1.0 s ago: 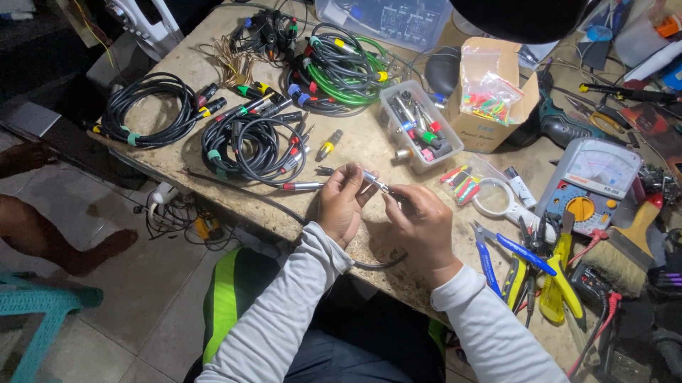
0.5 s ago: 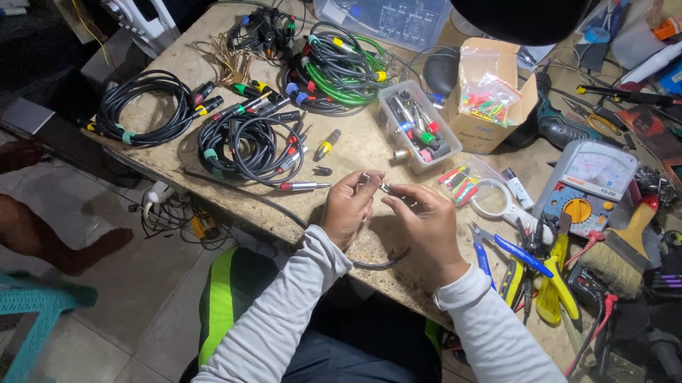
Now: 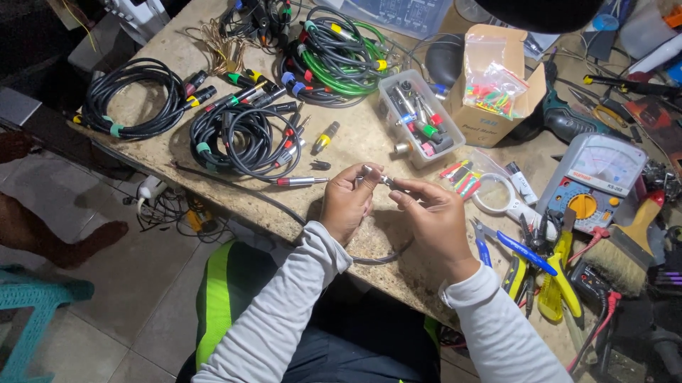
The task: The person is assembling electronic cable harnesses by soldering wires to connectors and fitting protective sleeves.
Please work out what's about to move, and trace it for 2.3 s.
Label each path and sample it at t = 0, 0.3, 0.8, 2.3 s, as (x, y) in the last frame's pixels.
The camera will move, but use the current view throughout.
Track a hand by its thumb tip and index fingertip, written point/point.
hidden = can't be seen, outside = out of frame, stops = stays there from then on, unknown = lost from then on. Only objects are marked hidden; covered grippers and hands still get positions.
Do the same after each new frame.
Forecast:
left hand: (377, 167)/(380, 167) (377, 172)/(380, 171) (384, 176)/(387, 173) (354, 153)/(358, 156)

